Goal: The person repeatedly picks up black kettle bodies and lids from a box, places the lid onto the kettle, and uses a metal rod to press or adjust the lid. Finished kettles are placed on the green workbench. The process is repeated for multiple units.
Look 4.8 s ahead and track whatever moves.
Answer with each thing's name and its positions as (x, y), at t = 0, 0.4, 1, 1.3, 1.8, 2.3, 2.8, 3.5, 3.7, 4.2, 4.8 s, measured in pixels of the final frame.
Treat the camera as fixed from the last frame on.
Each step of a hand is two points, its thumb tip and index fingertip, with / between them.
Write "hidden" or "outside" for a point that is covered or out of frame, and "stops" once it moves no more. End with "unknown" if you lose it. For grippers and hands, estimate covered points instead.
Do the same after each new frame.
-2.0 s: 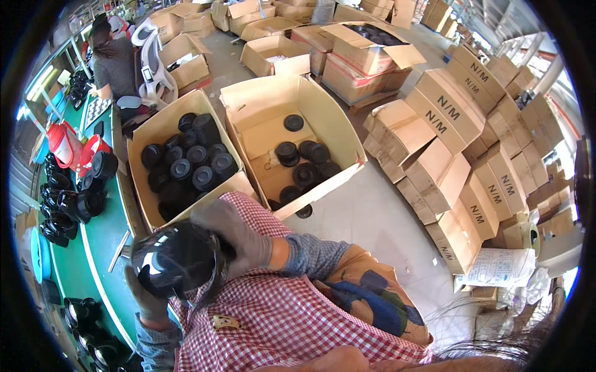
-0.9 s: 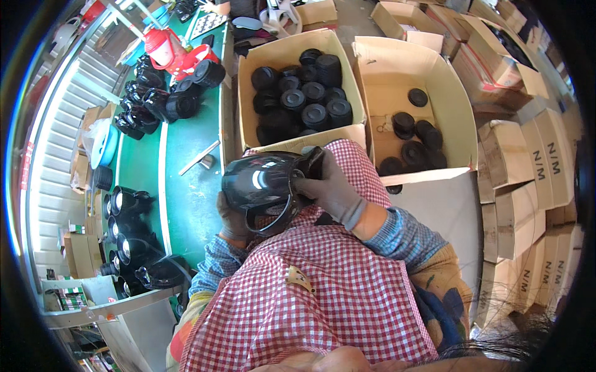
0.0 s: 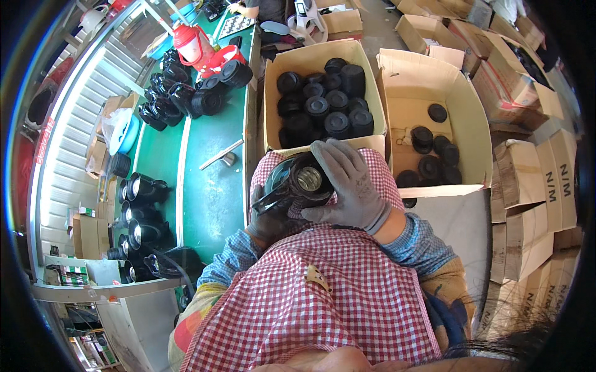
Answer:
glossy black kettle body: (296, 184) (292, 199) (314, 190) (315, 197) (321, 191) (285, 176) (310, 205) (309, 174) stops
round black lid: hidden hidden hidden hidden hidden hidden (309, 181) (307, 159) (321, 161) (314, 151) (307, 154)
left hand: (271, 183)/(296, 168) (286, 189)/(305, 179) (311, 224)/(315, 191) (314, 228)/(313, 207) (279, 181)/(285, 179) (264, 160)/(277, 140) (321, 164)/(330, 157) (315, 156)/(316, 131) (322, 189)/(320, 150) (308, 177)/(310, 137) (327, 173)/(321, 135)
right hand: (305, 215)/(317, 145) (319, 232)/(313, 187) (331, 224)/(328, 195) (331, 227)/(328, 204) (341, 217)/(350, 190) (339, 224)/(330, 212) (314, 197)/(306, 153) (321, 177)/(314, 137) (333, 157)/(334, 125) (333, 173)/(333, 134) (337, 177)/(331, 138)

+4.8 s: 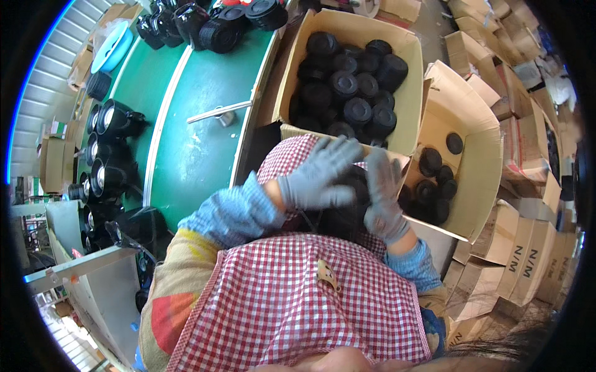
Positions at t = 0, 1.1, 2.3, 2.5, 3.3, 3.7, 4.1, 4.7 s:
glossy black kettle body: (337, 212) (337, 212) (328, 274) (325, 283) (325, 276) (322, 267) (313, 200) (322, 210)
round black lid: (348, 188) (256, 134) (223, 242) (223, 242) (223, 242) (223, 242) (223, 242) (196, 187)
left hand: (352, 201)/(357, 146) (231, 115)/(236, 116) unknown
right hand: (361, 209)/(369, 156) (376, 195)/(379, 147) (311, 282)/(360, 214) (305, 285)/(352, 226) (302, 288)/(343, 229) (308, 279)/(335, 242) (363, 240)/(388, 185) (345, 199)/(340, 191)

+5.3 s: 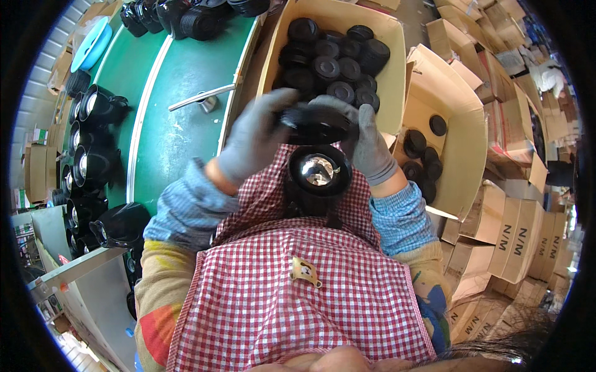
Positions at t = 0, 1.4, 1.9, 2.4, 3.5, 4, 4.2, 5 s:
round black lid: (315, 123) (326, 170) (328, 175) (333, 169) (335, 159) (323, 171) (318, 175) (320, 170)
left hand: (288, 123)/(290, 90) (317, 182)/(326, 163) (315, 179)/(324, 166) (324, 191)/(322, 130) (342, 132)/(335, 130) (355, 153)/(348, 150) (347, 164)/(354, 156) (340, 161)/(347, 153)
right hand: (362, 104)/(319, 104) (337, 162)/(330, 163) (329, 174)/(325, 170) (330, 182)/(329, 151) (294, 231)/(264, 184) (303, 208)/(281, 185) (319, 203)/(298, 181) (323, 201)/(299, 173)

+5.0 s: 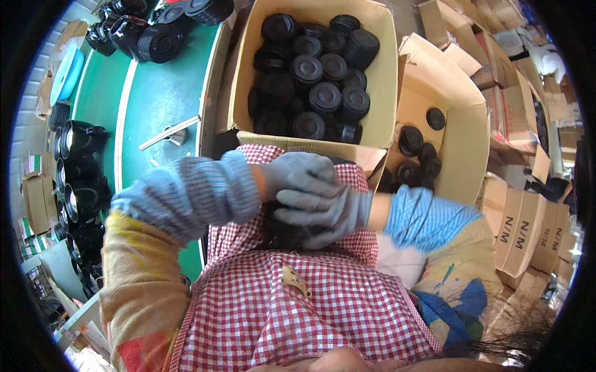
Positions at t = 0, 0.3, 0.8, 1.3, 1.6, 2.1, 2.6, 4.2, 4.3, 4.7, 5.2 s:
glossy black kettle body: (289, 231) (289, 231) (289, 231) (289, 231) (289, 231) (289, 231) (289, 231) (289, 231) (289, 231) (270, 214) (96, 91)
round black lid: (296, 214) (297, 216) (300, 218) (300, 218) (300, 218) (300, 218) (300, 218) (300, 218) (300, 218) (261, 175) hidden
metal T-handle rod tool: (170, 133) (170, 133) (170, 129) (304, 196) (307, 201) (312, 206) (301, 196) (343, 147) (370, 149) (360, 148) (173, 121)
left hand: (322, 191)/(330, 180) (321, 200)/(320, 186) (161, 151)/(157, 135) (285, 201)/(280, 187) (286, 203)/(294, 186) (296, 211)/(288, 202) (293, 184)/(287, 187) (284, 168)/(290, 141) (272, 189)/(282, 170) (244, 222)/(247, 216) (108, 100)/(107, 99)
right hand: (305, 237)/(277, 214) (295, 252)/(261, 237) (332, 171)/(330, 141) (325, 196)/(309, 168) (326, 205)/(316, 179) (326, 215)/(310, 194) (318, 209)/(304, 180) (356, 184)/(354, 156) (372, 180)/(370, 154) (359, 158)/(358, 141) (197, 134)/(194, 107)

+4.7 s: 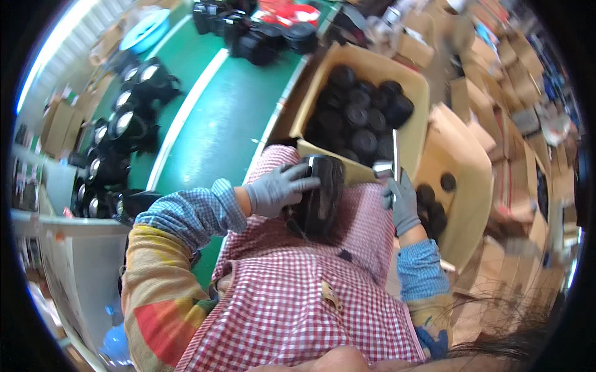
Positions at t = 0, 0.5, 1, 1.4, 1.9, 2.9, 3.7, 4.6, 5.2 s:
glossy black kettle body: (315, 200) (195, 53) (199, 33) (205, 31) stops
metal T-handle rod tool: (394, 164) (251, 108) stops
glossy black kettle body: (156, 81) (156, 81) (156, 81) (156, 77) (238, 63) (329, 219) (338, 210) stops
stack of black lids: (258, 48) (258, 48) (258, 48) (258, 48) (258, 48) (258, 48) (255, 56) (237, 62) (237, 62)
stack of black lids: (301, 38) (301, 38) (301, 38) (301, 38) (301, 38) (301, 38) (301, 38) (304, 39) (270, 82)
left hand: (286, 205)/(290, 202) (197, 67)/(196, 66) (199, 41)/(194, 45) (168, 79)/(158, 69) (225, 91)/(225, 71) (296, 155)/(306, 137) (244, 55)/(238, 51) (311, 49)/(307, 25) (261, 97)/(267, 66)
right hand: (389, 177)/(390, 167) (265, 128)/(267, 108) (328, 149)/(330, 136) (347, 171)/(347, 160) (379, 163)/(378, 145) (338, 224)/(336, 202) (369, 187)/(368, 177) (366, 190)/(370, 182) (362, 183)/(364, 173)

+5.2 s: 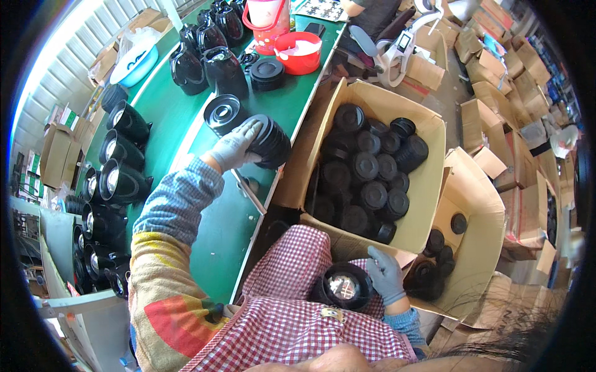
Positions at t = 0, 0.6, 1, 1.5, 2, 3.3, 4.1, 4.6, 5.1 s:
round black lid: hidden (306, 180) (360, 287) (351, 299) (347, 303) (357, 303) (357, 290) (346, 298) (338, 300)
left hand: (256, 159)/(261, 122) (283, 199)/(300, 168) (349, 279)/(361, 268) (347, 287)/(354, 287) (344, 292)/(353, 290) (349, 307)/(361, 260) (371, 260)/(369, 251) (372, 281)/(379, 275) (364, 287)/(372, 280)
right hand: (369, 263)/(371, 250) (393, 264)/(395, 238) (381, 290)/(364, 277) (362, 299)/(358, 298) (360, 295)/(358, 299) (355, 316)/(357, 286) (310, 345)/(303, 297) (338, 318)/(326, 292) (339, 318)/(325, 296)

